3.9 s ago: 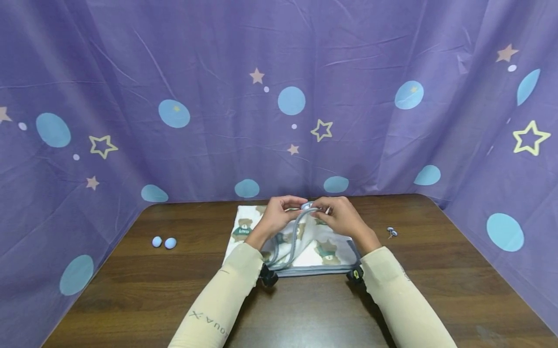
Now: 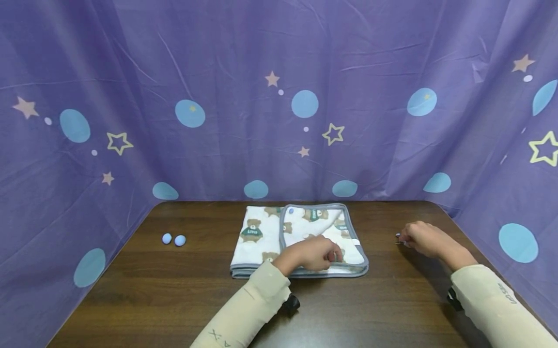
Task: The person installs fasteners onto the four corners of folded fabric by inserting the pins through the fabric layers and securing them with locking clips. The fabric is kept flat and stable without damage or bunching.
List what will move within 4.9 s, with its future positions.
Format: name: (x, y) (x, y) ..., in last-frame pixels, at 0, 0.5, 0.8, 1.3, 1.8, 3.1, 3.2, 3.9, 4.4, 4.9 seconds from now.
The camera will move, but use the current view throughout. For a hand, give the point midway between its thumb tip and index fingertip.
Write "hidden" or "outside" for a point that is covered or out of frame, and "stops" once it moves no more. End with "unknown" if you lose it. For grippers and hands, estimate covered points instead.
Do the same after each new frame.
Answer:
round-headed fastener pin: (398, 237) (397, 236) (388, 233) (371, 227) (353, 220) (330, 211) (330, 211) (327, 209) (326, 209) hidden
left hand: (328, 263) (324, 249) (320, 237) (315, 229) (310, 220) (306, 216) (306, 216) (308, 219) (306, 218) (301, 221)
right hand: (400, 246) (398, 249) (394, 246) (377, 235) (348, 221) (325, 212) (324, 211) (319, 209) (323, 203) (321, 207)

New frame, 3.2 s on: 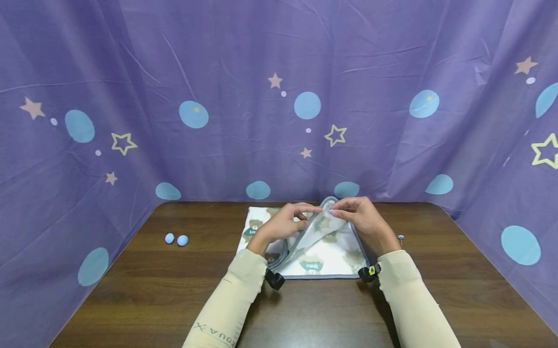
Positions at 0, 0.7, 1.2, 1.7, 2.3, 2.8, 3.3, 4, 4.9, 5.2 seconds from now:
round light blue locking clip: (183, 240) (183, 240) (183, 240) (183, 240) (183, 240) (185, 239) (188, 238) (197, 231) (259, 205) (287, 203)
left hand: (308, 217) (310, 219) (308, 219) (303, 222) (245, 224) (186, 232) (180, 239) (194, 231) (254, 205) (282, 203)

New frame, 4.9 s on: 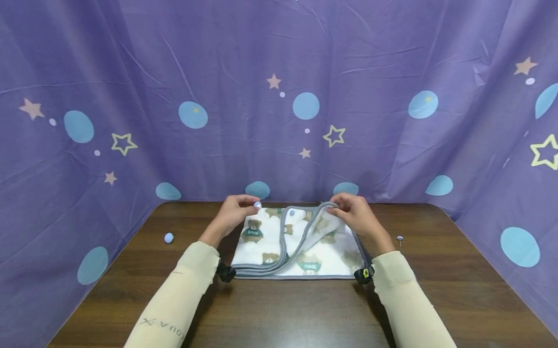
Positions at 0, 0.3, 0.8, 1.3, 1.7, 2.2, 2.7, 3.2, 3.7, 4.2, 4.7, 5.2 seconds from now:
round light blue locking clip: (257, 205) (285, 204) (313, 203) (317, 202) (320, 206) (322, 203) (321, 206) hidden hidden hidden hidden hidden
round-headed fastener pin: hidden hidden hidden hidden hidden hidden hidden (313, 205) (295, 204) hidden hidden hidden
left hand: (253, 206) (281, 203) (307, 202) (311, 201) (314, 205) (311, 206) (311, 218) (300, 214) (284, 218) (282, 221) (301, 227) (323, 263)
right hand: (322, 209) (320, 210) (320, 212) (319, 212) (319, 211) (321, 210) (320, 210) (324, 206) (336, 209) (377, 224) (392, 238) (392, 241)

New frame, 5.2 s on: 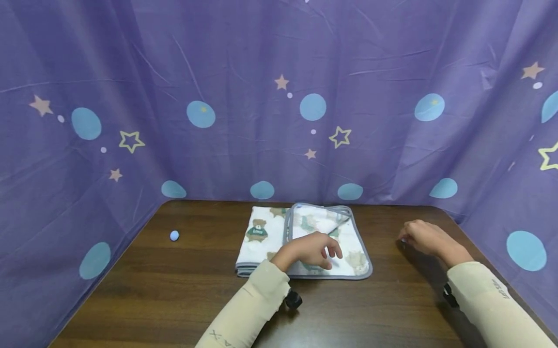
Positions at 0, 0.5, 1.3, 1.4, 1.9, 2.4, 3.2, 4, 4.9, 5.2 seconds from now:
teddy bear print blanket: (306, 241) (306, 241) (306, 240) (306, 240) (301, 239) (297, 237) (296, 238) (296, 238) (296, 239) (291, 239)
round-headed fastener pin: (403, 241) (402, 242) (404, 237) (402, 236) (385, 228) (360, 218) (336, 216) hidden hidden hidden
left hand: (328, 263) (325, 277) (326, 270) (326, 265) (325, 245) (314, 224) (314, 224) (316, 226) (286, 223) (241, 223)
right hand: (396, 242) (399, 244) (404, 241) (402, 241) (380, 230) (354, 220) (329, 218) stops

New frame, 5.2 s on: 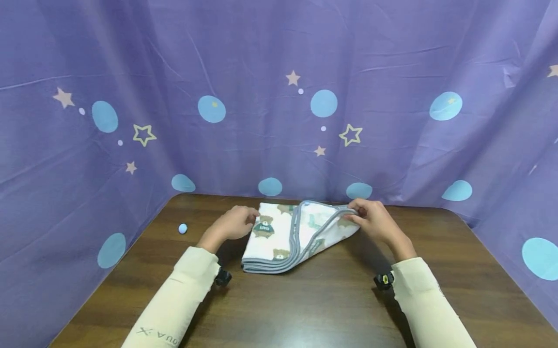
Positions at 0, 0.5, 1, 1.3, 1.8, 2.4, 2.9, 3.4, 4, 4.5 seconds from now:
round light blue locking clip: (183, 228) (185, 227) (186, 226) (185, 226) (220, 209) (280, 202) (320, 207) (333, 207) stops
left hand: (248, 219) (189, 220) (182, 228) (179, 226) (215, 207) (275, 201) (315, 206) (328, 206) (329, 207) (330, 211)

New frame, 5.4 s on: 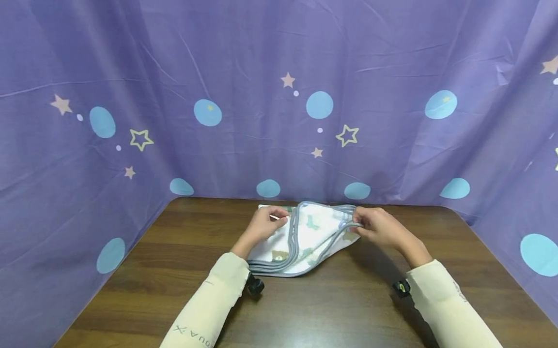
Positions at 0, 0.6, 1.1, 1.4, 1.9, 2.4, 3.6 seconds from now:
round light blue locking clip: (346, 237) (356, 257) (360, 260) (360, 261) (360, 261) hidden hidden
left hand: (280, 217) (253, 226) (251, 233) stops
right hand: (348, 229) (366, 257) (373, 267) (363, 250) (319, 223) (293, 213) (295, 220)

